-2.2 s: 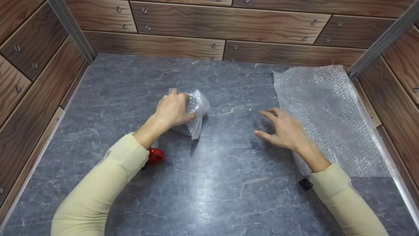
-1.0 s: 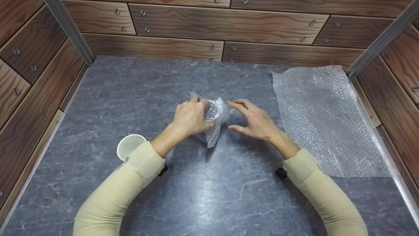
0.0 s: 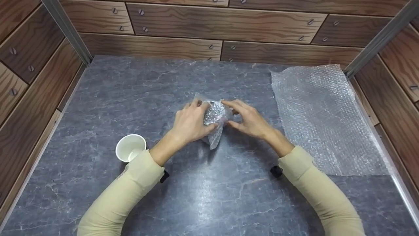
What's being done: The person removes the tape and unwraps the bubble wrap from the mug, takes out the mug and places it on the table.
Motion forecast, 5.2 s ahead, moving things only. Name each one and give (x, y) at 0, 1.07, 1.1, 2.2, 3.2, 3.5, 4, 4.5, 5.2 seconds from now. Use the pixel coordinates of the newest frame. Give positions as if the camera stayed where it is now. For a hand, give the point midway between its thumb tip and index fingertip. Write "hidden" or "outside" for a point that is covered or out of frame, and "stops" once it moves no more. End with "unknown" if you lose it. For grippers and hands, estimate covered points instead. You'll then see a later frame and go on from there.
dark mug wrapped in bubble wrap: (214, 118) (213, 118) (213, 118) (218, 119) (222, 118) stops
left hand: (219, 119) (217, 132) (217, 132) (221, 132) (221, 127) (220, 127) (221, 127) (221, 129) (224, 129)
right hand: (231, 115) (233, 119) (233, 119) (241, 123) (244, 128) stops

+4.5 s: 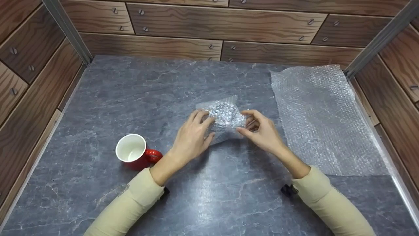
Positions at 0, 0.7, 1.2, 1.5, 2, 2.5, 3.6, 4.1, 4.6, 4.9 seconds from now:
right hand: (244, 125) (244, 128) (243, 130) (243, 130) (247, 126) (248, 120) (240, 121) (238, 121) (232, 120) (232, 120)

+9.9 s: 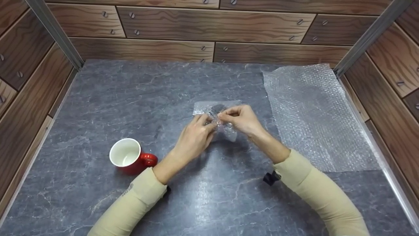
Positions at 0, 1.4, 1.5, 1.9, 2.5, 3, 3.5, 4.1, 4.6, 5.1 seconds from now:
left hand: (222, 131) (223, 130) (223, 130) (223, 130) (222, 129) (221, 127) (220, 123) (220, 113) (219, 103) (219, 97)
right hand: (225, 120) (223, 122) (223, 121) (224, 120) (226, 119) (230, 118) (234, 122) (238, 122) stops

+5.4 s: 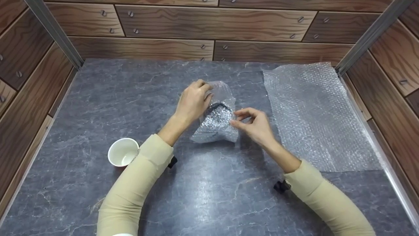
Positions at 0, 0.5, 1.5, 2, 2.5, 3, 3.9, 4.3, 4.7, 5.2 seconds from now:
left hand: (218, 96) (217, 95) (213, 113) (215, 118) (215, 122) (216, 123) (215, 123) (217, 124) stops
right hand: (238, 122) (239, 122) (239, 123) (239, 123) (240, 122) (240, 121) (241, 122) (244, 124) (245, 128) (247, 136)

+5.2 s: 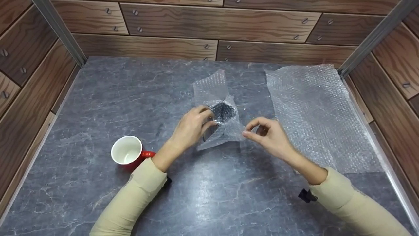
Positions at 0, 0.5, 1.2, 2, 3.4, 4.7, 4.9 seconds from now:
right hand: (250, 136) (250, 143) (251, 155) (250, 165) (253, 148) (235, 125) (234, 125)

